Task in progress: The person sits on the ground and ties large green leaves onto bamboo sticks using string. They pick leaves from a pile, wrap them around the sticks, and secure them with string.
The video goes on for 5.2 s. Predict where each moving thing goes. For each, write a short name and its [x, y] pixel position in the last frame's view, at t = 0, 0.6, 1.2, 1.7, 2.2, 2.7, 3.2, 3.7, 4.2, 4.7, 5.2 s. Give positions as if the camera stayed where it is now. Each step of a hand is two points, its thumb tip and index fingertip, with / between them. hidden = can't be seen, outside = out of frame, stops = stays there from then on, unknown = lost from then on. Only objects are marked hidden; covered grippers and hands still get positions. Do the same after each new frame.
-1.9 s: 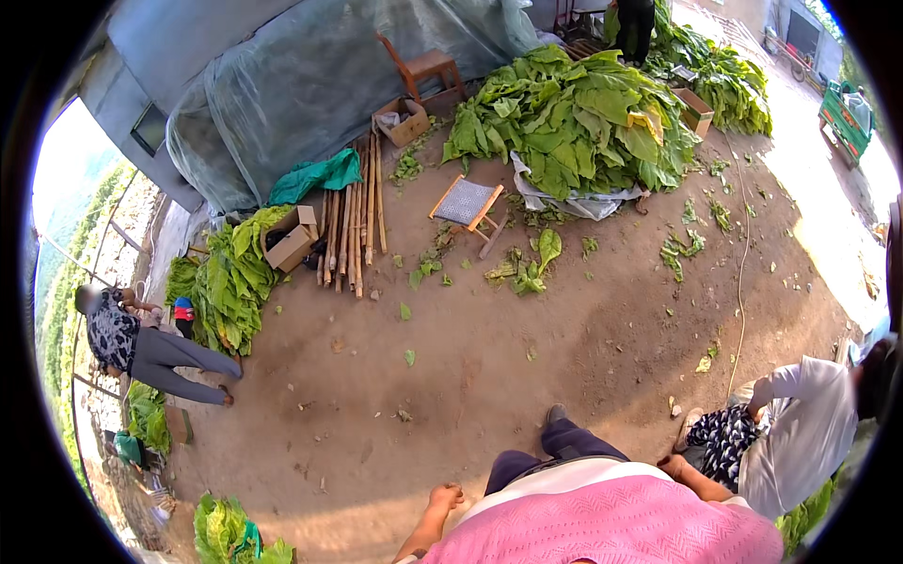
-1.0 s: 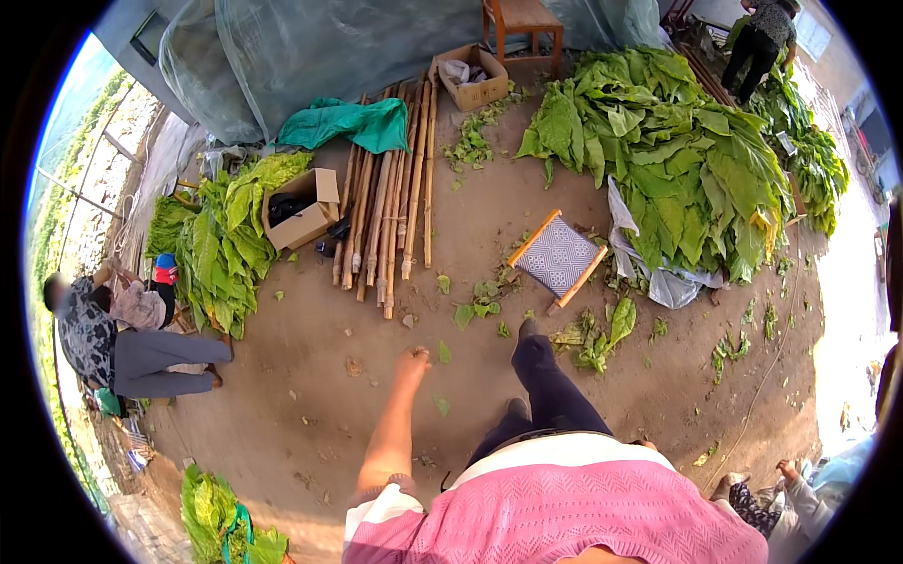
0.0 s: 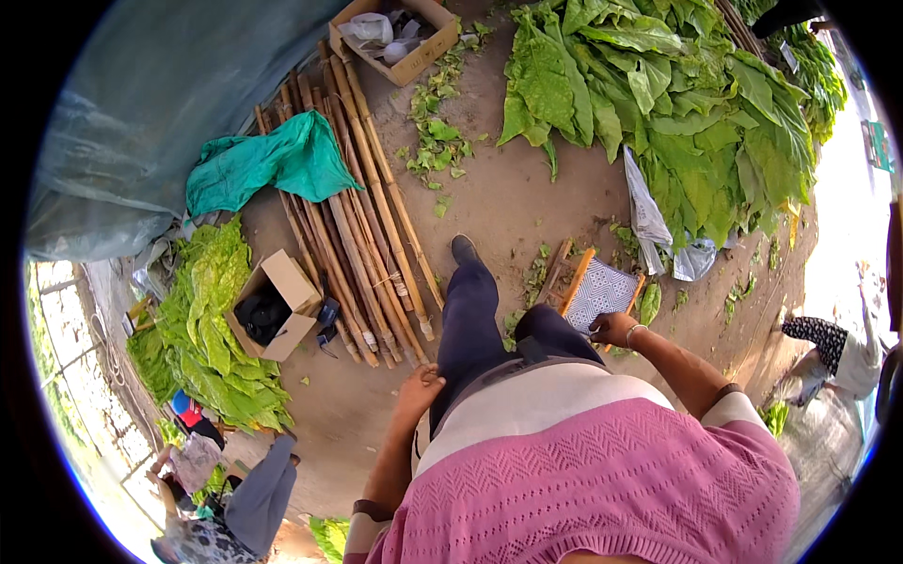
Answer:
folding stool with woven seat: [598, 293] [607, 228] [594, 282] [589, 287] [578, 174] [509, 132] [514, 129] [514, 129] [514, 129] [514, 129] hidden
bamboo stick: [391, 183] [391, 183] [391, 183] [391, 183] [391, 183] [391, 183] [391, 183] [395, 183] [413, 154] [394, 140] [334, 165]
white string: hidden hidden hidden hidden hidden hidden hidden hidden [403, 184] [382, 111] [441, 183]
left hand: [440, 379]/[436, 372] [418, 294]/[420, 299] [403, 139]/[398, 132] [402, 128]/[397, 121] [417, 120]/[408, 116] [439, 104]/[426, 104] [400, 176]/[399, 182] [410, 194]/[404, 196] [427, 175]/[420, 180] [455, 200]/[447, 210] [423, 242]/[410, 256]
right hand: [594, 340]/[594, 332] [618, 241]/[614, 259] [573, 272]/[569, 269] [569, 290]/[571, 294] [568, 175]/[563, 178] [566, 129]/[562, 134] [522, 30]/[519, 32] [485, 37]/[484, 39] [473, 44]/[475, 46] [477, 44]/[475, 46] [433, 81]/[411, 69]

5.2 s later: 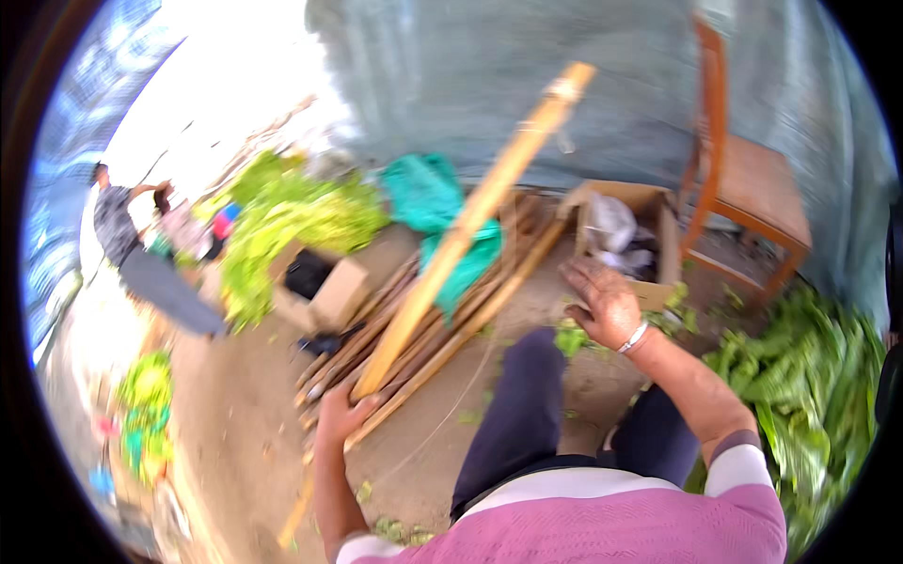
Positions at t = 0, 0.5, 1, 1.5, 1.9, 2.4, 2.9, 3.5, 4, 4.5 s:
bamboo stick: [440, 268] [341, 285] [628, 128] [683, 173] [674, 201] [683, 189] [674, 322] [648, 360] [606, 357] [606, 312]
white string: [466, 395] [436, 379] [530, 279] [526, 291] [542, 314] [508, 280] [532, 392] [519, 405] [511, 374] [523, 306]
left hand: [377, 398]/[364, 390] [325, 414]/[293, 403] [444, 399]/[444, 390] [251, 545]/[110, 426] [296, 519]/[153, 402] [411, 301]/[408, 293] [499, 367]/[504, 362] [447, 402]/[458, 383] [389, 401]/[395, 382] [433, 254]/[445, 275]
right hand: [574, 311]/[567, 272] [486, 265]/[480, 246] [581, 80]/[606, 71] [694, 118]/[706, 117] [691, 142]/[699, 137] [763, 109]/[758, 116] [744, 246]/[739, 259] [703, 302]/[700, 311] [736, 292]/[733, 294] [695, 333]/[700, 344]

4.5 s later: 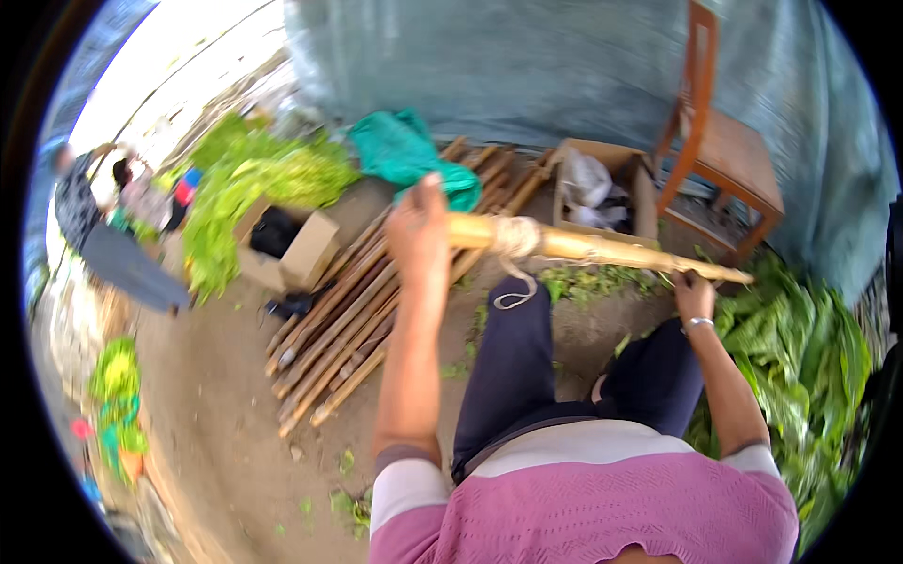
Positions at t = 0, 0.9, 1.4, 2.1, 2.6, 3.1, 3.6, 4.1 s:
bamboo stick: [593, 250] [654, 213] [528, 181] [633, 208] [622, 215] [525, 197] [624, 220] [619, 239]
white string: [516, 240] [567, 192] [557, 192] [554, 187] [558, 198] [550, 203] [565, 211] [557, 227]
left hand: [434, 177]/[442, 204] [494, 169]/[483, 137] [494, 159]/[478, 145] [488, 154]/[470, 149] [479, 175]/[464, 156] [481, 182]/[465, 160] [497, 183]/[482, 155] [476, 216]/[464, 184]
right hand: [677, 271]/[681, 282] [591, 177]/[597, 168] [580, 199]/[574, 187] [572, 229]/[589, 224] [576, 271]/[592, 269] [582, 210]/[581, 202] [603, 169]/[595, 167] [599, 132]/[592, 142]

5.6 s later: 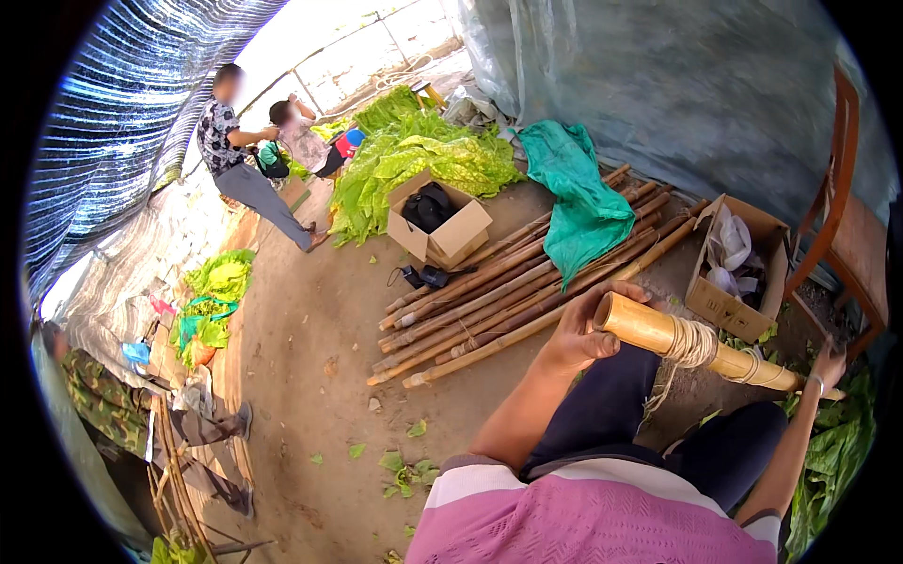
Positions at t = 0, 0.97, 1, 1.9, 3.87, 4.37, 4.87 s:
bamboo stick: [713, 354] [741, 299] [743, 304] [742, 357] hidden hidden [756, 300]
white string: [689, 343] [622, 282] [621, 291] [615, 379] [445, 451] [482, 504] [529, 439]
left hand: [621, 345]/[643, 288] [538, 307]/[543, 313] [527, 297]/[532, 303] [464, 390]/[464, 392] [365, 466]/[366, 473] [335, 562]/outside [529, 404]/[551, 396]
right hand: [832, 335]/[842, 342] [864, 311]/[858, 310] [868, 310]/[863, 311] unknown

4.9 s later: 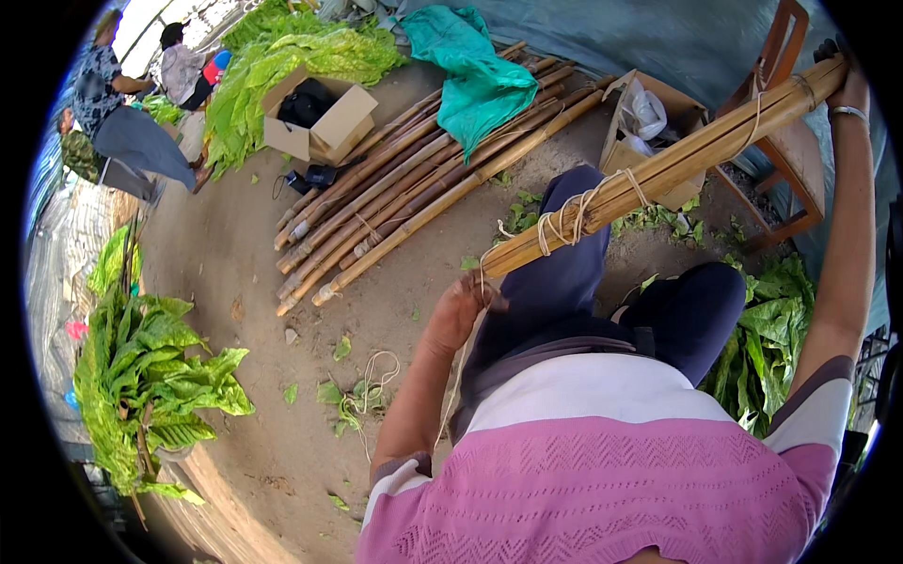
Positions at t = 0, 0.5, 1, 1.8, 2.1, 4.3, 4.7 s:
bamboo stick: [691, 155] [719, 198] [698, 233] [722, 182] [714, 198] [745, 66] [763, 52]
white string: [473, 324] [457, 295] [465, 324] [521, 259] [476, 263] [454, 324] [481, 285]
left hand: [463, 280]/[484, 268] [370, 319]/[374, 326] [344, 247]/[342, 254] [503, 267]/[506, 266] [413, 259]/[418, 263] [336, 436]/[334, 438] [481, 257]/[468, 233]

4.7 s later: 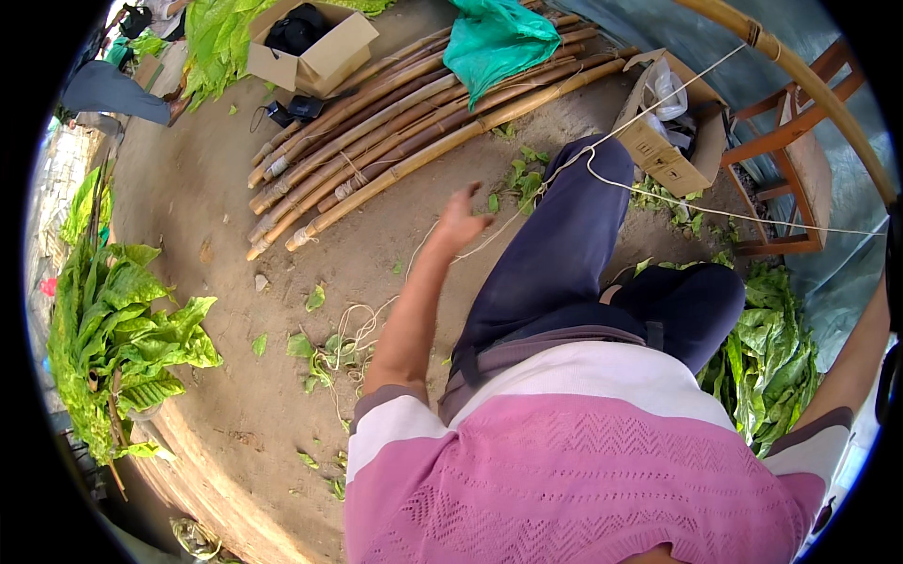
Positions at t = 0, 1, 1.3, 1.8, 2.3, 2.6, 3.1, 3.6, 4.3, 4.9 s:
bamboo stick: [811, 85] [814, 130] [814, 147] [819, 181] [736, 214] [734, 215] [761, 214] [753, 217] [757, 215] [751, 208]
white string: [480, 247] [473, 266] [628, 219] [540, 153] [652, 104] [703, 184] hidden hidden hidden hidden
left hand: [485, 216]/[473, 187] [428, 253]/[424, 253] [615, 197]/[617, 163] [548, 58]/[540, 60] outside [721, 231]/[721, 199] [694, 236]/[682, 260] [778, 161]/[769, 158] [811, 197]/[798, 209] [790, 204]/[777, 200]

